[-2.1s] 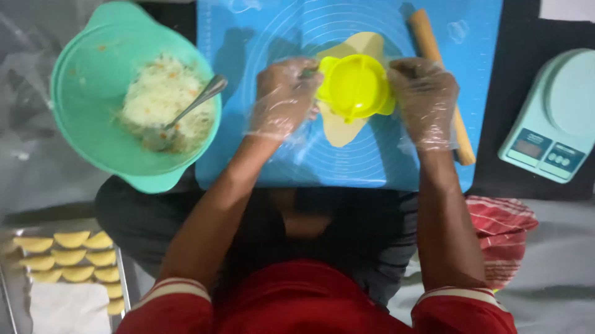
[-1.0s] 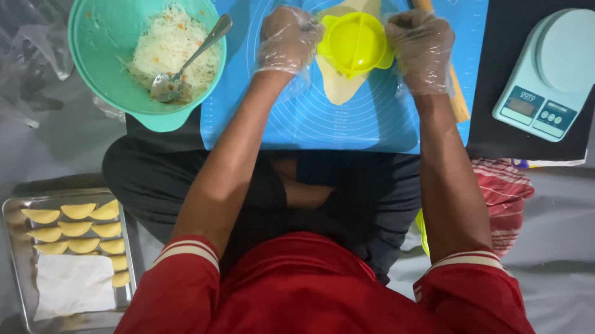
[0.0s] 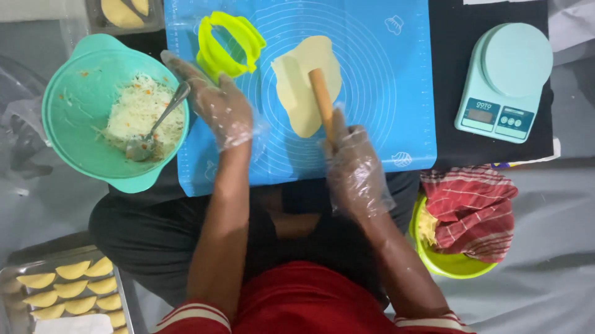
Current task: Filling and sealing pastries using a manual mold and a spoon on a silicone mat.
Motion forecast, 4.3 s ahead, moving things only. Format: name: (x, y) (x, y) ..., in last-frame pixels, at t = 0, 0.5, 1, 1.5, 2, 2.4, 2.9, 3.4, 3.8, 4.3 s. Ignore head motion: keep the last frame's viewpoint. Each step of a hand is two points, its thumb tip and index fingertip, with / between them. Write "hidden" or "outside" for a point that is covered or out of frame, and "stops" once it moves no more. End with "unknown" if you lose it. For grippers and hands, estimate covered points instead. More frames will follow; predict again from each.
lime green pastry mold: (230, 45) (228, 61) stops
wooden rolling pin: (333, 135) (322, 139) (325, 129) (348, 132) (322, 140) (330, 144) (319, 147) (312, 148) (330, 147) (313, 148)
left hand: (221, 75)/(165, 60) (296, 119)/(303, 87) (323, 87)/(350, 50) (401, 95)/(419, 44) (298, 159)/(296, 140) (347, 192)/(342, 182) (339, 192)/(335, 181) (337, 193)/(332, 189) (349, 195)/(352, 198) (339, 197)/(335, 191)
right hand: (323, 140)/(339, 110) (314, 151)/(321, 117) (331, 144)/(333, 118) (344, 150)/(363, 125) (315, 155)/(324, 123) (314, 118)/(316, 91) (292, 119)/(297, 91) (275, 129)/(286, 123) (302, 121)/(310, 88) (279, 122)/(290, 100)

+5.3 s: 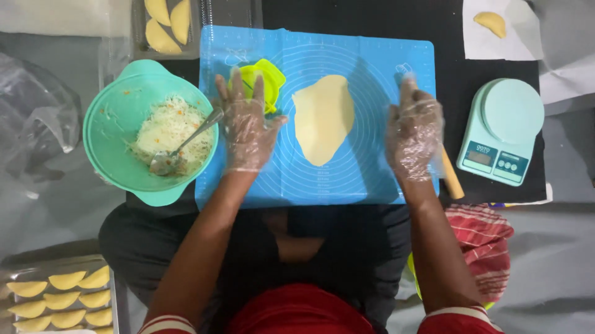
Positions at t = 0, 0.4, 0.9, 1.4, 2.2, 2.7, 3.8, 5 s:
lime green pastry mold: (259, 85) (259, 70) (328, 147) (364, 171) stops
flat dough sheet: (324, 119) (324, 119) (324, 119) (324, 119) (326, 118) (325, 123) (328, 138) (396, 221)
left hand: (286, 120)/(260, 77) (268, 99)/(260, 85) (308, 147)/(304, 143) (348, 165)/(343, 159) (298, 74)/(293, 66) (326, 87)/(328, 68) (321, 119)/(320, 111) (385, 214)/(383, 204)
right hand: (389, 108)/(398, 88) (334, 97)/(330, 72) (345, 142)/(334, 112) (376, 173)/(384, 165) (343, 83)/(347, 73) (348, 78)/(349, 81) (351, 116)/(350, 116) (418, 207)/(413, 200)

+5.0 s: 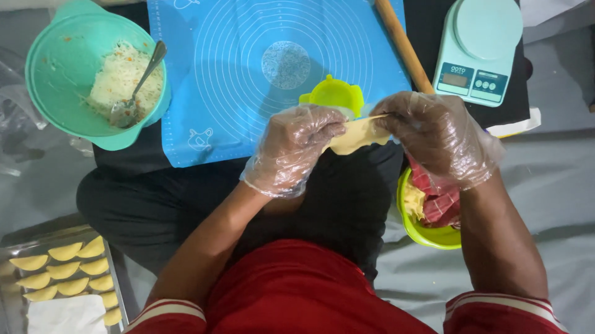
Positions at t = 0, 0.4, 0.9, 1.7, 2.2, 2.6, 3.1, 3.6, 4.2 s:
lime green pastry mold: (333, 100) (333, 100) (333, 100) (333, 100) (333, 100) (333, 100) (333, 100) (333, 100) (321, 95)
flat dough sheet: (357, 135) (333, 99) (334, 97) (331, 104) (330, 95) (330, 95) (330, 95) (330, 95) (324, 92)
left hand: (344, 128)/(342, 118) (320, 74)/(325, 69) (317, 71)/(322, 67) (316, 89)/(329, 63) (306, 110)/(311, 67) (307, 110)/(310, 69) (305, 110)/(304, 65) (303, 107)/(304, 74) (287, 107)/(292, 85)
right hand: (380, 119)/(375, 113) (350, 68)/(348, 65) (345, 59)/(339, 61) (347, 75)/(345, 53) (331, 117)/(375, 66) (325, 135)/(366, 85) (318, 133)/(372, 95) (308, 143)/(369, 98) (302, 112)/(352, 65)

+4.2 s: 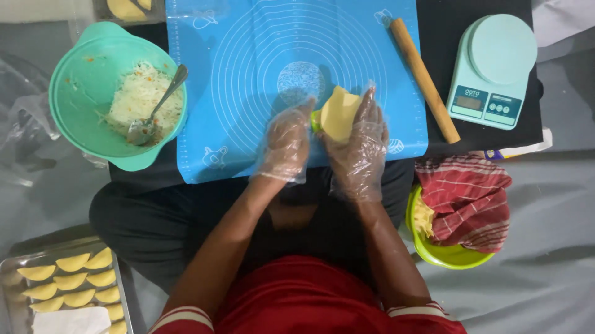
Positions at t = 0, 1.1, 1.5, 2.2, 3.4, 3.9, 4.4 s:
lime green pastry mold: (337, 117) (339, 138) (343, 157) (322, 213) (258, 124) (295, 58) (304, 115)
flat dough sheet: (340, 114) (341, 134) (341, 150) (319, 192) (264, 115) (319, 73) (326, 112)
metal spoon: (157, 108) (157, 108) (157, 108) (157, 108) (157, 108) (149, 106) (124, 82)
left hand: (302, 126)/(308, 105) (323, 125)/(321, 127) (310, 136)/(319, 135) (282, 186)/(294, 173) (250, 124)/(258, 111) (257, 102)/(259, 89) (251, 108)/(255, 97)
right hand: (318, 132)/(370, 90) (323, 160)/(364, 102) (335, 199)/(378, 116) (329, 228)/(359, 176) (260, 185)/(259, 124) (166, 105)/(156, 93) (136, 32)/(125, 49)

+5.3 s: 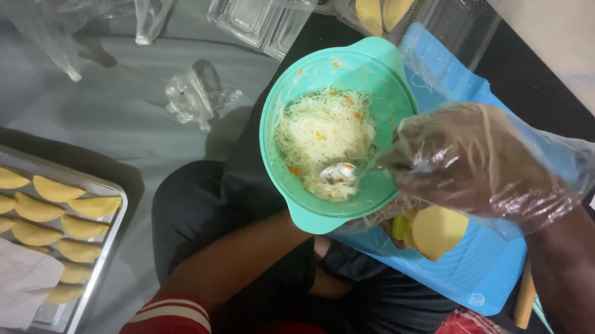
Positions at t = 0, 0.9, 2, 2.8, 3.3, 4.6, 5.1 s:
lime green pastry mold: (423, 227) (413, 233) (422, 226) (422, 229) (421, 227) hidden (421, 181)
flat dough sheet: (439, 230) (428, 241) (437, 228) (434, 231) (434, 227) hidden (426, 179)
metal spoon: (372, 169) (346, 168) (348, 169) (349, 168) (351, 170) (502, 195) (473, 189)
spoonful of noodle filling: hidden hidden (302, 183) (308, 179) (309, 185) (466, 185) (424, 175)
left hand: (316, 173)/(323, 161) (317, 173)/(325, 161) (305, 166)/(317, 154) (303, 155)/(317, 146) (296, 150)/(311, 141) unknown
right hand: (390, 170)/(394, 162) (371, 190)/(368, 173) (385, 161)/(378, 157) (367, 167)/(372, 156) (378, 170)/(376, 161) (533, 210)/(533, 203) (504, 196)/(495, 201)

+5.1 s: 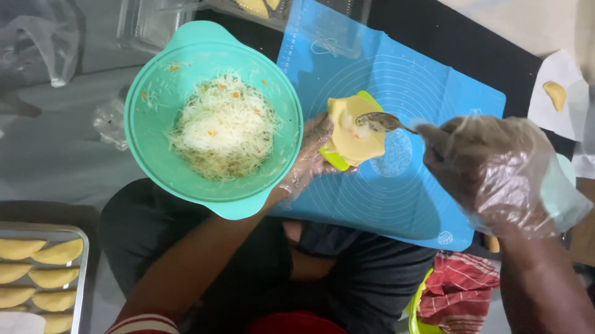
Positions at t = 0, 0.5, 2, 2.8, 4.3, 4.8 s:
lime green pastry mold: (353, 133) (350, 130) (365, 112) (384, 191) (401, 221) (382, 178)
flat dough sheet: (357, 130) (353, 127) (368, 116) (386, 191) (403, 213) hidden
metal spoon: (409, 129) (401, 137) (250, 141) stops
spoonful of noodle filling: (357, 127) (344, 130) hidden (380, 193) hidden hidden
left hand: (330, 123)/(351, 114) (324, 121)/(345, 109) (323, 121)/(335, 108) (372, 188)/(370, 169) (412, 217)/(379, 179) (406, 187)/(396, 157)
right hand: (429, 125)/(422, 131) (431, 149)/(410, 133) (275, 144)/(285, 134) (416, 164)/(415, 154) (452, 206)/(403, 196) (408, 141)/(395, 144)

